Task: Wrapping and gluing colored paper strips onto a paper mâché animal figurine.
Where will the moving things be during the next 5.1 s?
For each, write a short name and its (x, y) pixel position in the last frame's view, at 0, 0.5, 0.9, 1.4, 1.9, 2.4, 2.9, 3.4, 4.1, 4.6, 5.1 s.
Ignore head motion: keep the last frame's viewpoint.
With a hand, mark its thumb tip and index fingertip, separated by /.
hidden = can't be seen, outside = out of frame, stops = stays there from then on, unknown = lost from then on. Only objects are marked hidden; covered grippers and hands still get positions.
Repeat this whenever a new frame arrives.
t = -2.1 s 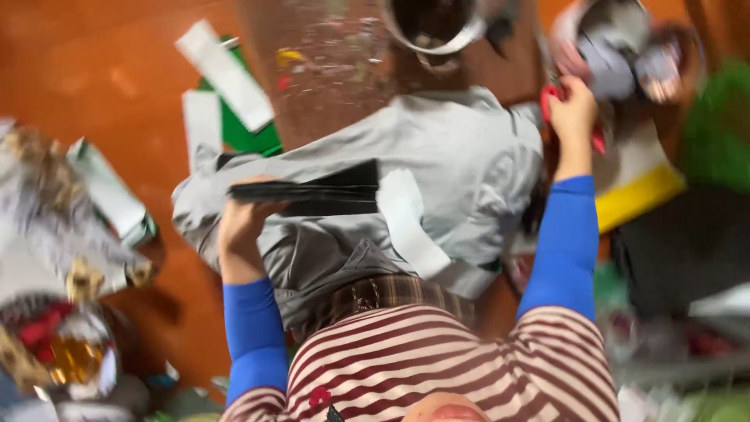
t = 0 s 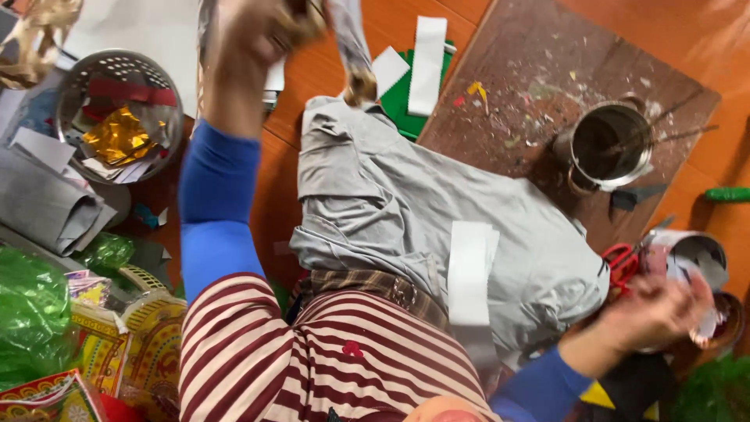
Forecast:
paper mâché animal figurine: (322, 18) (514, 62) (510, 52) (581, 66) stops
black paper square: hidden hidden hidden hidden hidden (648, 389) (681, 291) (496, 171) (444, 141) (452, 131) (457, 144)
left hand: outside (460, 113)/(467, 95) (440, 70)/(465, 78) (449, 178)/(451, 189) (449, 183)/(453, 185) (448, 182)/(452, 184) (465, 191)/(471, 190) (454, 181)/(462, 156) (414, 131)/(426, 130) (424, 136)/(433, 118) (421, 135)/(424, 130)
right hand: (681, 283)/(690, 275) outside/(480, 420) (498, 371)/(487, 344) (609, 263)/(607, 265) (655, 365)/(654, 370) (615, 376)/(615, 388) (637, 309)/(645, 304) (535, 211)/(534, 204) (472, 188)/(472, 158) (473, 138)/(481, 135) (478, 137)/(486, 136)

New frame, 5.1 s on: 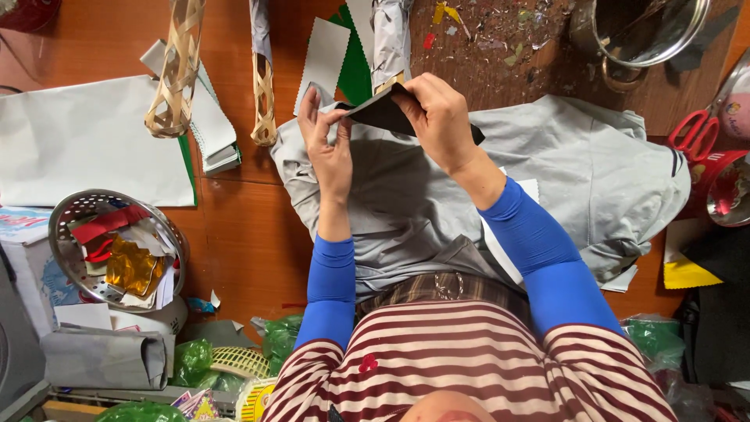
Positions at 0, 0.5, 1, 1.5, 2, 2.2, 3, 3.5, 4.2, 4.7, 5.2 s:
paper mâché animal figurine: (390, 35) (390, 35) (390, 35) (390, 35) (242, 14) (242, 15) (348, 42) (397, 73) (423, 72) (426, 74) (436, 76)
black paper square: (384, 111) (371, 113) (367, 92) (388, 95) (412, 126) (414, 128) (445, 121) (432, 110) (427, 108) (416, 113) (412, 115)
left hand: (348, 118)/(347, 112) (374, 126)/(369, 107) (373, 108)/(328, 94) (388, 77)/(362, 61) (406, 73)/(381, 45) (411, 72)/(387, 42) (445, 89)/(424, 42) (436, 83)/(420, 44) (428, 81)/(413, 44) (427, 92)/(414, 47) (422, 87)/(412, 48)
right hand: (398, 95)/(406, 89) (380, 118)/(385, 109) (385, 81)/(388, 76) (394, 73)/(405, 71) (407, 76)/(418, 79) (408, 79)/(416, 77) (450, 131)/(450, 122) (441, 98)/(450, 93) (423, 110)/(434, 95) (432, 118)/(440, 79) (422, 84)/(434, 64)

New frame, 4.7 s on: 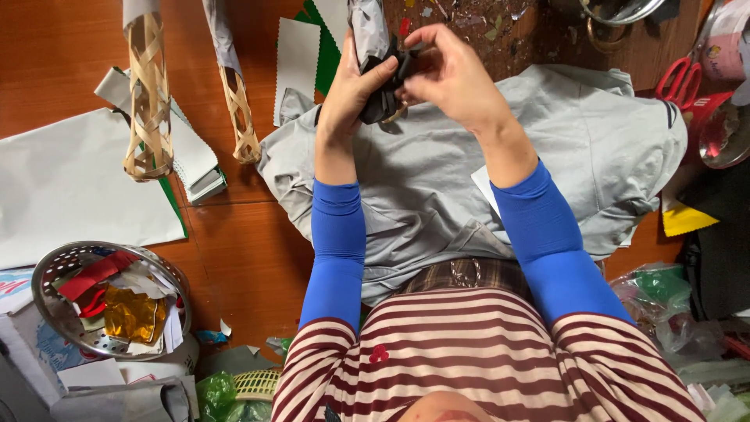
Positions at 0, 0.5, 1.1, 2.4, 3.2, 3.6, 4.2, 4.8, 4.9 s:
paper mâché animal figurine: (368, 23) (370, 21) (360, 23) outside outside outside outside outside outside
black paper square: (384, 87) (380, 90) (370, 87) (364, 80) (380, 87) (383, 87) (383, 83) (368, 86) (360, 95)
green and white paper strip: (484, 188) (484, 188) (484, 188) (525, 198) (716, 31) (653, 72) (650, 52) (459, 54) (451, 56)
left hand: (393, 63)/(372, 15) (386, 57)/(371, 16) (371, 40)/(376, 16) (353, 35)/(369, 13) (370, 38)/(384, 15) (373, 39)/(385, 15) (375, 39)/(386, 17) (332, 22)/(376, 32) (306, 34)/(337, 23)
right hand: (401, 89)/(404, 46) (385, 53)/(394, 29) (374, 90)/(383, 36) (509, 180)/(523, 175) outside outside outside (385, 70)/(369, 41) (364, 77)/(344, 52)

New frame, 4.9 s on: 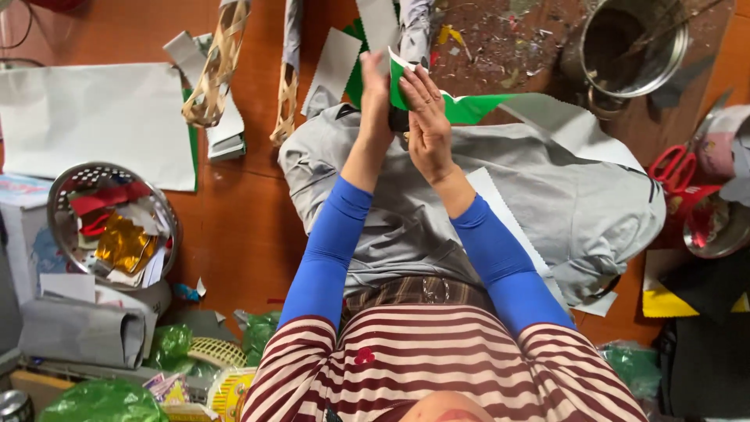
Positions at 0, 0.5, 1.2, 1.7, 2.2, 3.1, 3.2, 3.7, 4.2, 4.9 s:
paper mâché animal figurine: (414, 23) (412, 32) (412, 32) (412, 32) (411, 35) (421, 15) (424, 12) (430, 22) (413, 31) (423, 31)
black paper square: (398, 120) (399, 121) (399, 121) (399, 121) (409, 126) (417, 140) (417, 142) (416, 140) hidden hidden
green and white paper strip: (498, 105) (483, 89) (502, 93) (506, 91) (494, 84) (455, 60) (445, 49) (432, 71) (474, 58) (499, 65)
left hand: (366, 56)/(395, 53) (374, 86)/(375, 88) (381, 93)/(377, 90) (411, 116)/(388, 73) (419, 104)/(405, 74) (406, 116)/(367, 75) (385, 115)/(338, 80) (394, 99)/(396, 104) (479, 89)/(515, 43) (431, 97)/(397, 58)
right hand: (412, 105)/(401, 79) (418, 121)/(413, 100) (439, 87)/(439, 83) (439, 87)/(437, 82) (446, 110)/(442, 120) (416, 71)/(401, 71) (420, 72)/(400, 71) (421, 73)/(401, 67) (418, 105)/(433, 76) (431, 81)/(427, 79)

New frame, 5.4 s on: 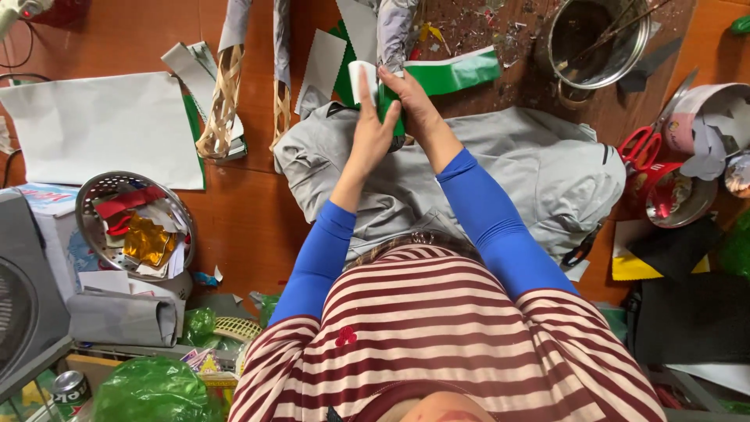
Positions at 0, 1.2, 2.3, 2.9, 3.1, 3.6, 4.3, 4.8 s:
paper mâché animal figurine: (395, 29) (387, 32) (372, 6) (386, 7) (385, 6) outside outside outside
black paper square: (396, 143) (384, 150) (384, 151) (378, 150) (376, 151) (375, 161) (374, 161) (370, 165)
green and white paper strip: (422, 77) (438, 72) (385, 129) (415, 57) (402, 61) (384, 86) (392, 36) (381, 46)
left hand: (398, 104)/(363, 73) (402, 92)/(359, 51) (420, 23)/(415, 1) (402, 70)/(372, 34) (397, 70)/(355, 35) (402, 82)/(366, 31) (400, 87)/(365, 33) (392, 94)/(356, 60)
right hand: (381, 68)/(372, 68) (501, 76)/(495, 75) (398, 54)/(403, 36) (420, 62)/(415, 68) (424, 66)/(411, 89) (389, 35)/(369, 33) (429, 2)/(424, 11) outside

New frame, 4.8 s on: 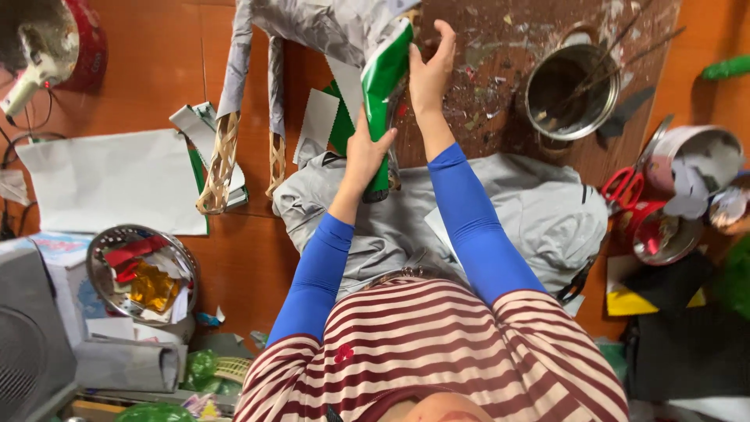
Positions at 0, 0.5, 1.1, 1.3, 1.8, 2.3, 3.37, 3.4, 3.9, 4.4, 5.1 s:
paper mâché animal figurine: (322, 23) (344, 33) (324, 23) (337, 25) (433, 44) (353, 81) stops
black paper square: (375, 195) (393, 194) (388, 171) (386, 171) (452, 108) hidden (518, 90) stops
green and white paper strip: (382, 88) (383, 108) (378, 103) (376, 106) (453, 67) (522, 50) stops
black paper square: hidden hidden hidden hidden hidden hidden (668, 295) (666, 295) (739, 289) (434, 203) (356, 166)
left hand: (394, 130)/(360, 100) (408, 148)/(369, 114) (322, 152)/(323, 140) (225, 189)/(233, 184) (233, 119)/(222, 92) (331, 160)/(335, 149) (355, 172)/(356, 164) (354, 172)/(356, 164) (359, 176)/(362, 170) (406, 189)/(414, 169) (316, 170)/(340, 163)
right hand: (414, 40)/(438, 20) (406, 47)/(430, 14) (408, 80)/(432, 41) (398, 155)/(373, 164) (479, 81)/(475, 53) (553, 210)/(546, 189) (647, 288)/(650, 290) (647, 288)/(649, 290) (712, 280)/(704, 288) (468, 203)/(463, 192) (394, 168)/(394, 138)

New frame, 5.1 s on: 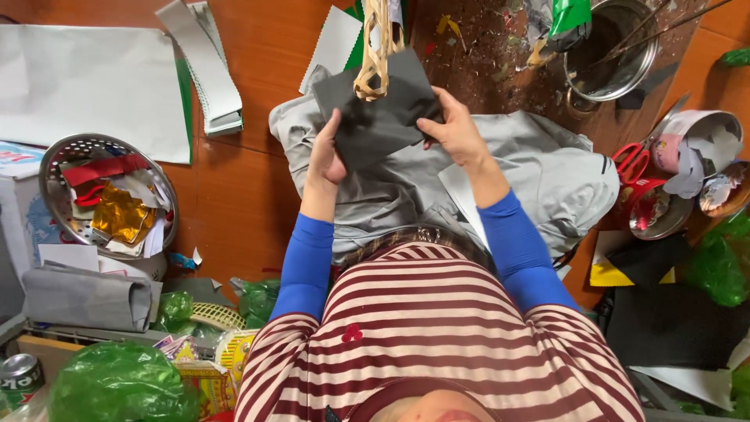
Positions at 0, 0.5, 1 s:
black paper square: (377, 111) (371, 107) (343, 83)
left hand: (333, 111)/(358, 107) (334, 96)/(354, 90) (309, 89)/(362, 85)
right hand: (419, 118)/(423, 85) (384, 141)/(362, 125) (379, 91)/(379, 79)

